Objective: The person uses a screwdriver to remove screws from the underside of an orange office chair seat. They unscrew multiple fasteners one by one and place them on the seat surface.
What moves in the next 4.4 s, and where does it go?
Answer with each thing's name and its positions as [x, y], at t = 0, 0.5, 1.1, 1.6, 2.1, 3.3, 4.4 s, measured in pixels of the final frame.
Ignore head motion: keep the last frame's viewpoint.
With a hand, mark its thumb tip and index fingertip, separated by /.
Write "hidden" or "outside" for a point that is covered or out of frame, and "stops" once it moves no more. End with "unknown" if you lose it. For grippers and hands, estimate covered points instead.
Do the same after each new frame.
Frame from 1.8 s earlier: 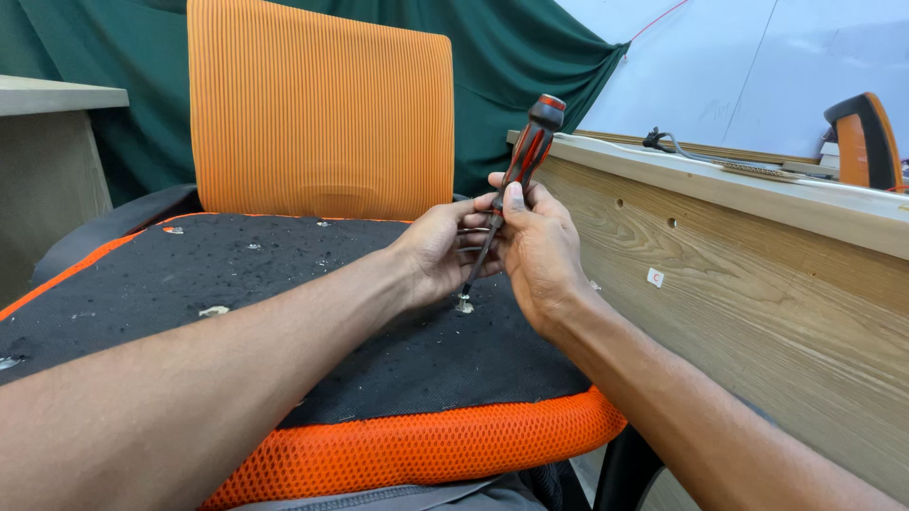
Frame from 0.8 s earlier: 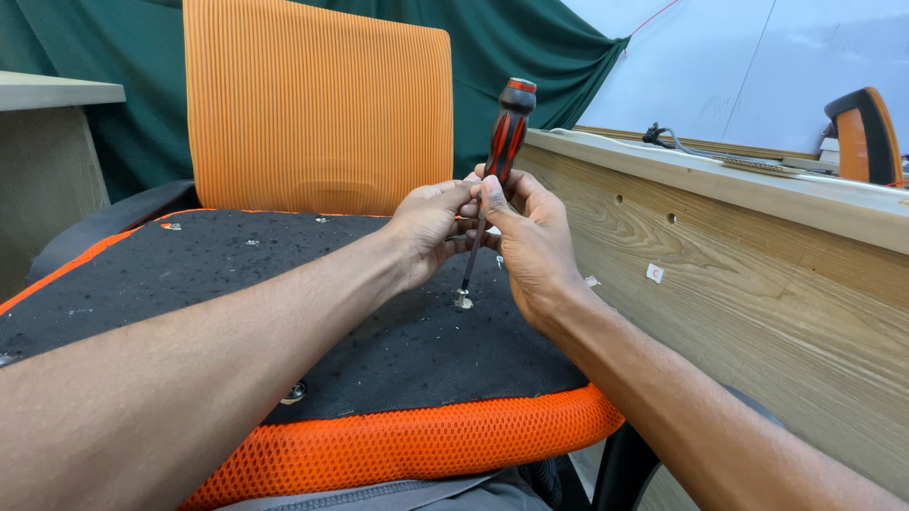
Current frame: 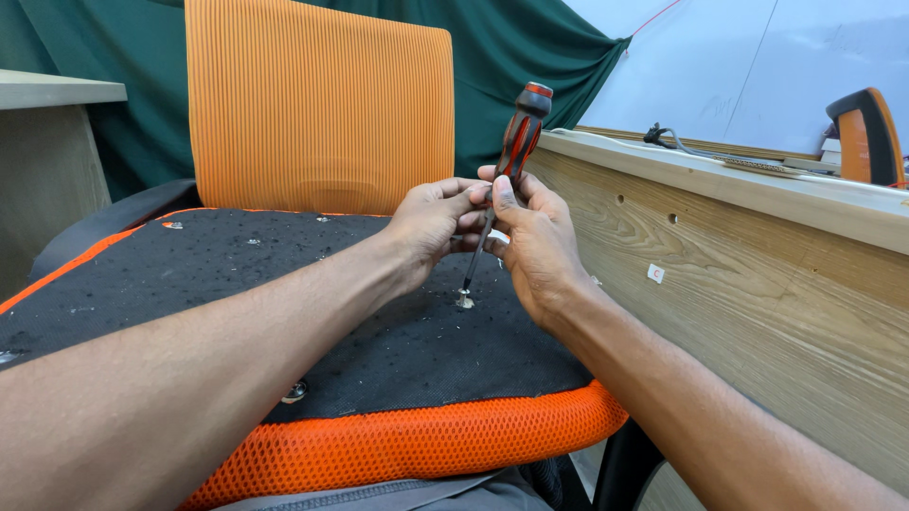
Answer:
left hand: [481, 186]/[494, 199] [461, 275]/[478, 263] [474, 303]/[472, 283] [470, 303]/[475, 288] stops

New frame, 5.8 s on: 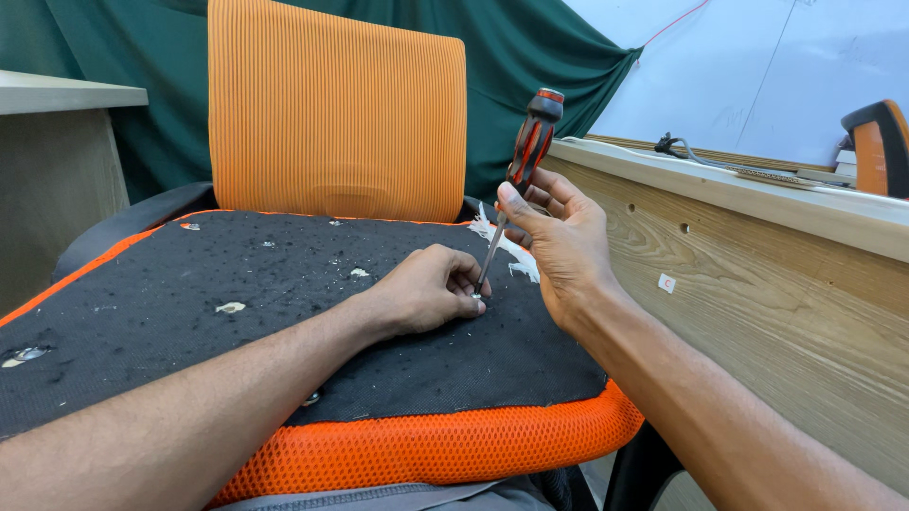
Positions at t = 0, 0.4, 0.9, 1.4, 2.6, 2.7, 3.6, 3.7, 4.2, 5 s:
right hand: [504, 191]/[510, 176] [514, 188]/[509, 178] [518, 189]/[518, 177] [519, 197]/[519, 169] [516, 192]/[514, 170] [516, 193]/[512, 165] [513, 190]/[512, 175] [521, 191]/[514, 177] [525, 189]/[515, 176] [517, 191]/[511, 171]

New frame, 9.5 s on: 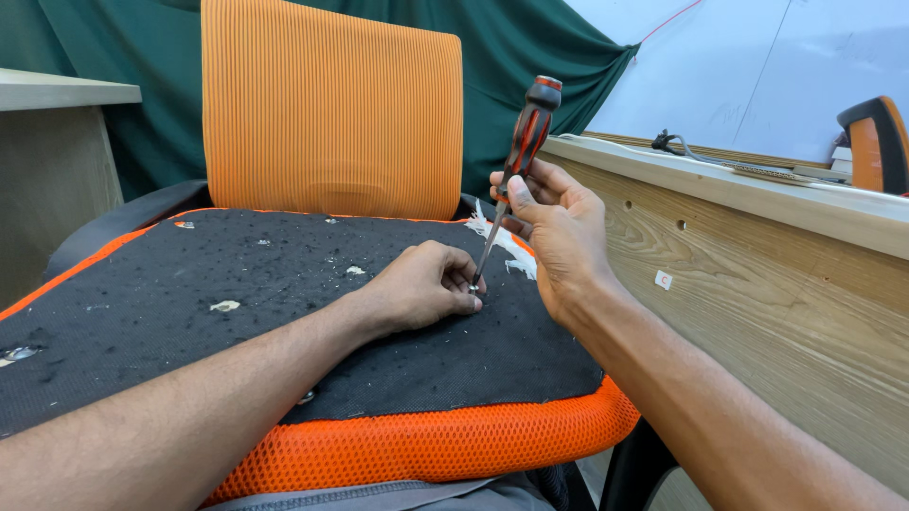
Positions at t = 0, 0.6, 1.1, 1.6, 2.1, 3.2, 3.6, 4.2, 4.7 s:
right hand: [509, 180]/[507, 164] [514, 176]/[507, 166] [512, 179]/[508, 168] [507, 182]/[510, 160] [508, 180]/[503, 159] [506, 180]/[509, 153] [511, 179]/[513, 163] [530, 176]/[517, 159] [527, 172]/[515, 163]

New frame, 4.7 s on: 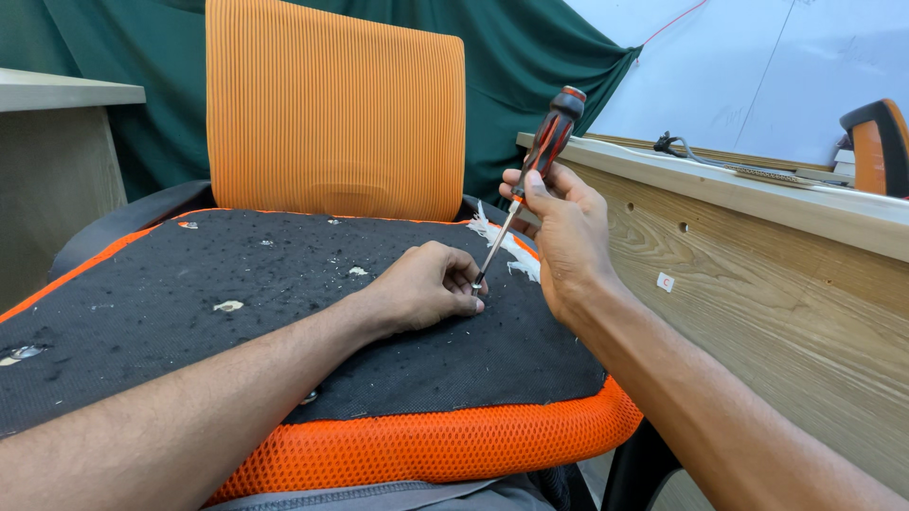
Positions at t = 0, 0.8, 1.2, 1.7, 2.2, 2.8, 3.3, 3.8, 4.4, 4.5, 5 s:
red and black screwdriver: [534, 168] [526, 164] [526, 163] [524, 162] [527, 164] [525, 162] [511, 157] [520, 160] [532, 164] [530, 161] [519, 159]
right hand: [530, 174]/[518, 164] [525, 171]/[511, 163] [528, 175]/[514, 161] [526, 172]/[515, 161] [515, 175]/[519, 161] stops

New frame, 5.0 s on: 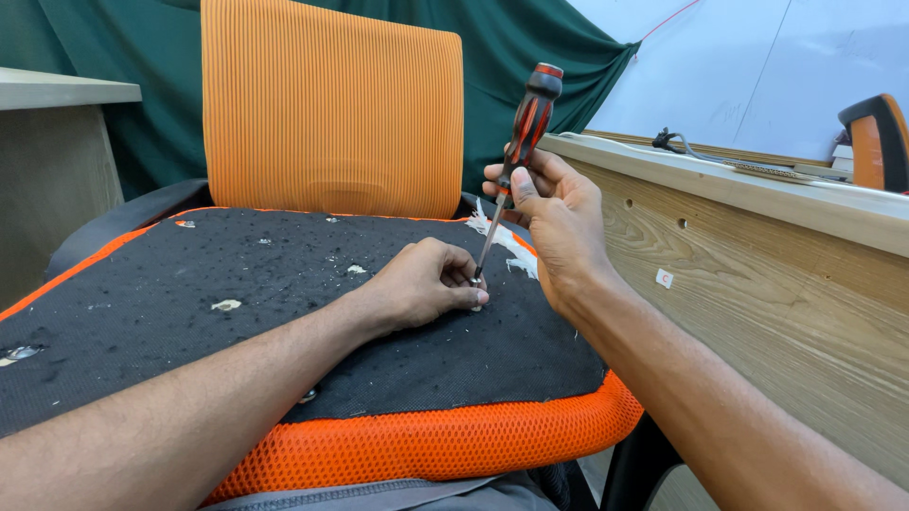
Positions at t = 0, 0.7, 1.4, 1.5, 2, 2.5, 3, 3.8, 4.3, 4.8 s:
left hand: [487, 300]/[478, 296] [489, 264]/[487, 272] [494, 269]/[482, 272] [494, 270]/[484, 272] [498, 260]/[494, 261] [505, 258]/[493, 264] [504, 246]/[511, 241] [499, 245]/[501, 240] [503, 236]/[517, 227] [505, 243]/[509, 234]
right hand: [512, 171]/[503, 151] [520, 170]/[502, 160] [520, 162]/[504, 162] [518, 164]/[496, 166] [513, 161]/[493, 162] [495, 174]/[489, 170] [501, 170]/[490, 173] [515, 166]/[498, 170] [509, 168]/[495, 180] [502, 169]/[490, 174]

